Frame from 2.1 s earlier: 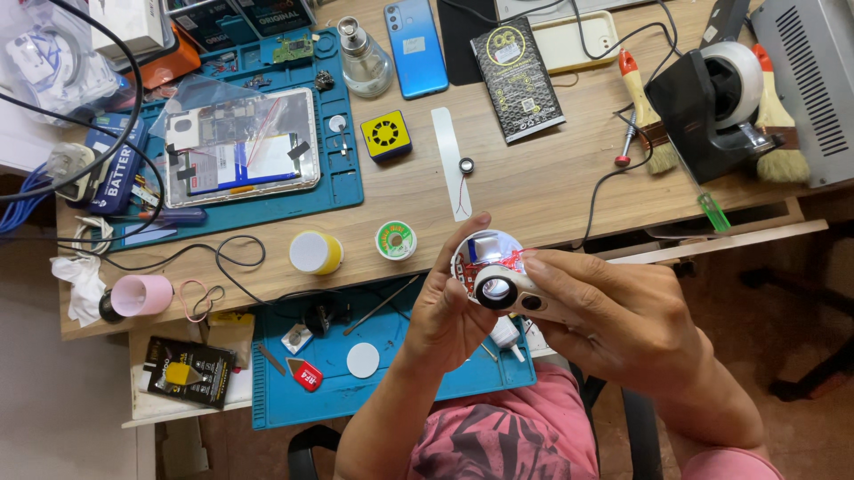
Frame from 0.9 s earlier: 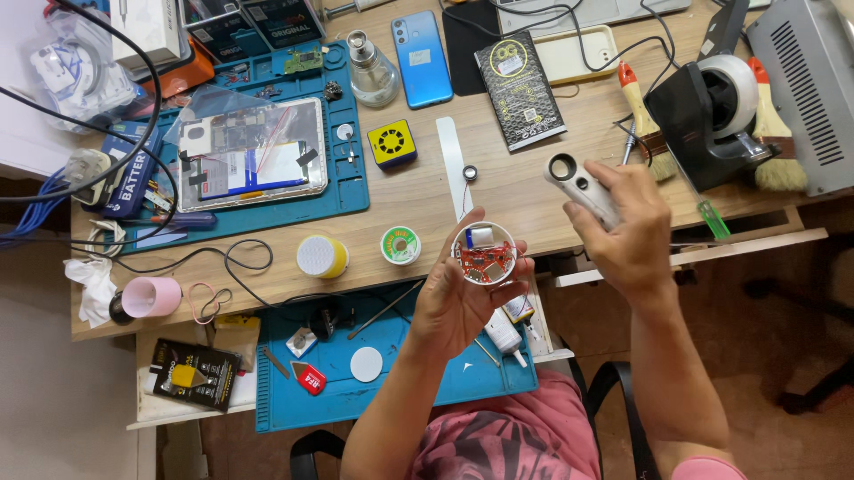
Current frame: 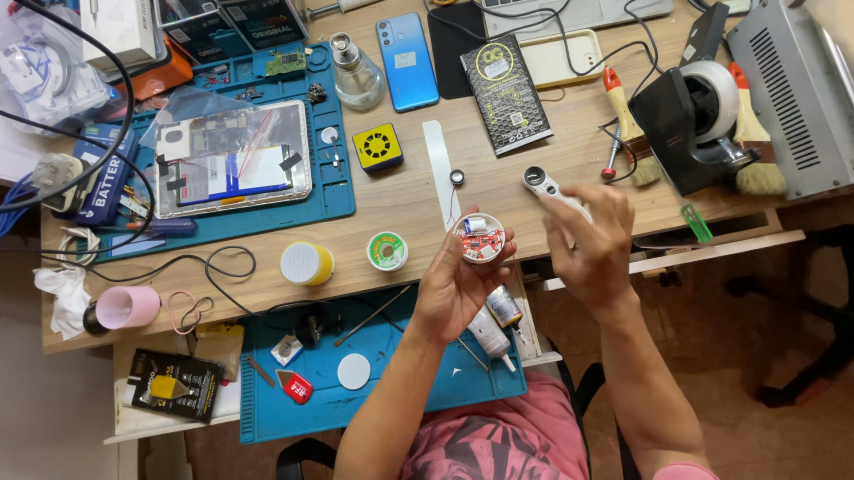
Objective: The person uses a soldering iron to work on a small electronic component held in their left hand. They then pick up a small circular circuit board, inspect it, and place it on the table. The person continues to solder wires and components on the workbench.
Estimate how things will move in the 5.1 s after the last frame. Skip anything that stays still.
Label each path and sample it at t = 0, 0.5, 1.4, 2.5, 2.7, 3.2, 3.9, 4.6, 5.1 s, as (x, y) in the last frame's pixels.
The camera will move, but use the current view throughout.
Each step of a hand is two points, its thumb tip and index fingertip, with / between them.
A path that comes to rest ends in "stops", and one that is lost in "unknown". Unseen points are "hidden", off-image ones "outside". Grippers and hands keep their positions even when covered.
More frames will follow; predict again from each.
round white housing with red circuit board: (479, 237) (480, 245) (477, 252) (457, 253) stops
left hand: (455, 239)/(474, 209) (456, 243)/(473, 214) (464, 250)/(471, 234) (458, 241)/(455, 237) (460, 241)/(458, 238) (458, 245)/(457, 241) (444, 248)/(444, 246) stops
right hand: (548, 216)/(540, 195) (492, 265)/(497, 271) (483, 255)/(482, 249) (459, 253)/(459, 251) (473, 239)/(472, 233) (463, 238)/(465, 241) (448, 206)/(450, 206) (459, 186)/(458, 185) (457, 198)/(460, 199)

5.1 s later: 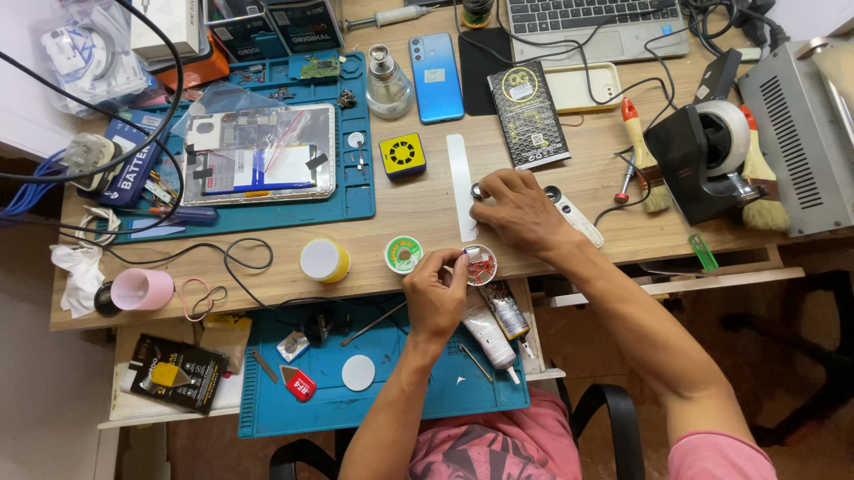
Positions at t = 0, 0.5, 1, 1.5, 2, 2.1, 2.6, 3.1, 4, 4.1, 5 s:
tiny round speaker with thin wires: (478, 192) hidden hidden hidden (492, 203) (492, 203) (493, 203) (493, 204) (496, 205) (497, 207) (501, 198)
left hand: (463, 256)/(464, 255) (470, 253)/(470, 251) (471, 251)/(471, 249) (468, 253)/(467, 251) (482, 248)/(480, 246) (485, 247)/(483, 243) (488, 243)/(485, 243) (480, 249)/(480, 248) (478, 256)/(477, 253) stops
right hand: (477, 211)/(480, 212) (481, 222)/(481, 220) (488, 223)/(483, 219) (486, 219)/(487, 220) (488, 229)/(485, 228) (488, 230)/(485, 228) (483, 228)/(485, 226) (483, 226)/(488, 224) (484, 230)/(487, 225) (485, 230)/(487, 227) (488, 222)/(489, 219)

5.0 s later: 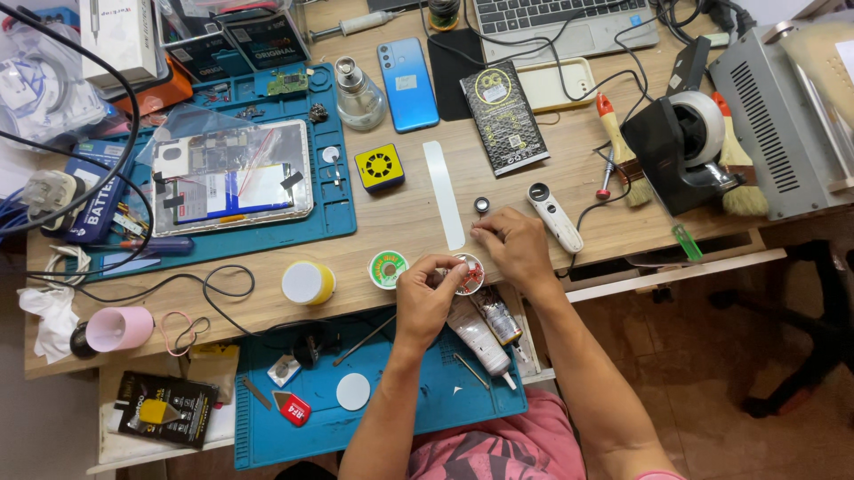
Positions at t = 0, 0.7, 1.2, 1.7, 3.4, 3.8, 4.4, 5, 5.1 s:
black corded soldering iron: hidden hidden hidden hidden hidden hidden hidden (399, 217) (415, 210)
right hand: (471, 230)/(472, 227) (480, 233)/(485, 233) (474, 241)/(478, 237) (511, 233)/(507, 227) (463, 265)/(465, 265) (468, 262)/(472, 263) (471, 256)/(474, 256) (465, 262)/(467, 261) (465, 262)/(467, 260)

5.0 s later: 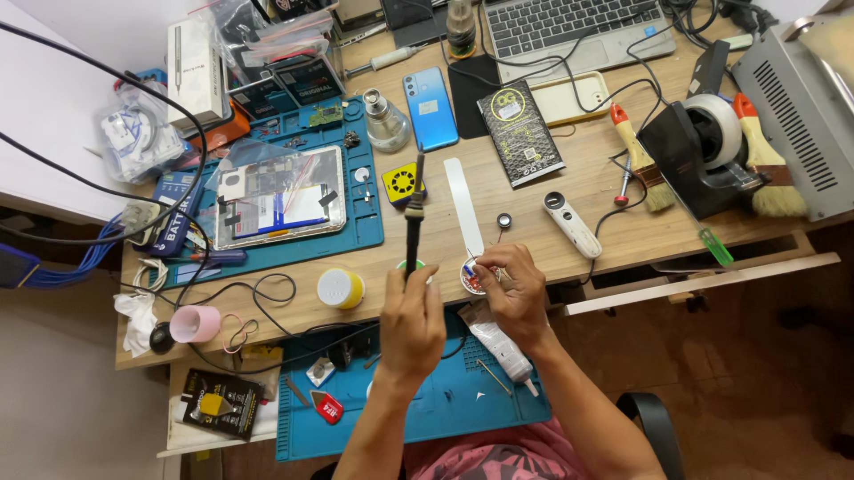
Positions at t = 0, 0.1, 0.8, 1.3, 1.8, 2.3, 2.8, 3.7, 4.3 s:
black corded soldering iron: (414, 224) (429, 218) (436, 209) (445, 204) (461, 186) (486, 240) (546, 298) (567, 272) (564, 275)
left hand: (428, 283)/(435, 267) (456, 274)/(452, 260) (479, 262)/(479, 258) (475, 269)/(473, 268) (474, 283)/(470, 276) (400, 242)/(401, 248) (496, 278)/(490, 289) (479, 254)/(477, 254) (484, 255)/(483, 256)
right hand: (476, 265)/(478, 264) (476, 264)/(478, 263) (481, 266)/(482, 263) (463, 236)/(440, 238) (458, 212)/(460, 219) (482, 284)/(469, 280) (541, 333)/(523, 330) (556, 289)/(571, 285) (559, 280)/(568, 271)

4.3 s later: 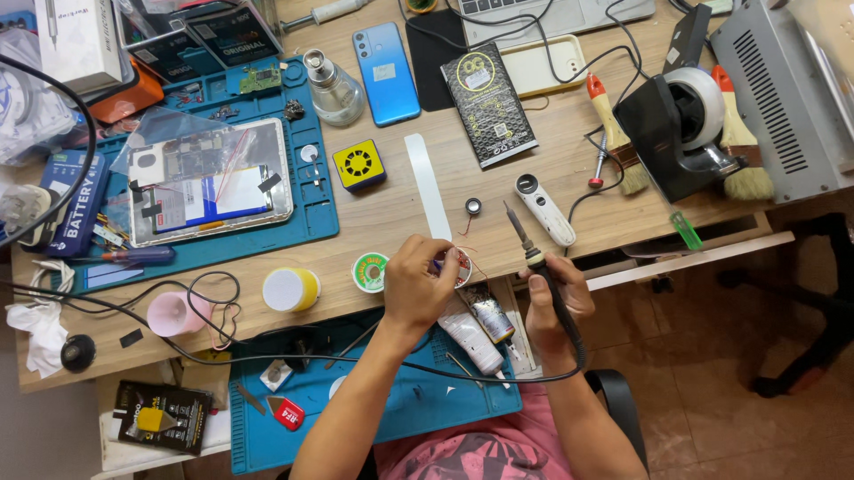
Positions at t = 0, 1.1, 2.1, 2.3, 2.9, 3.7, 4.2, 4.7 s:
right hand: (535, 274)/(545, 263) (550, 277)/(554, 263) (556, 274)/(564, 267) (557, 276)/(565, 272) (551, 286)/(560, 277) (563, 265)/(556, 272) (564, 261)/(555, 273) (549, 278)/(556, 265)

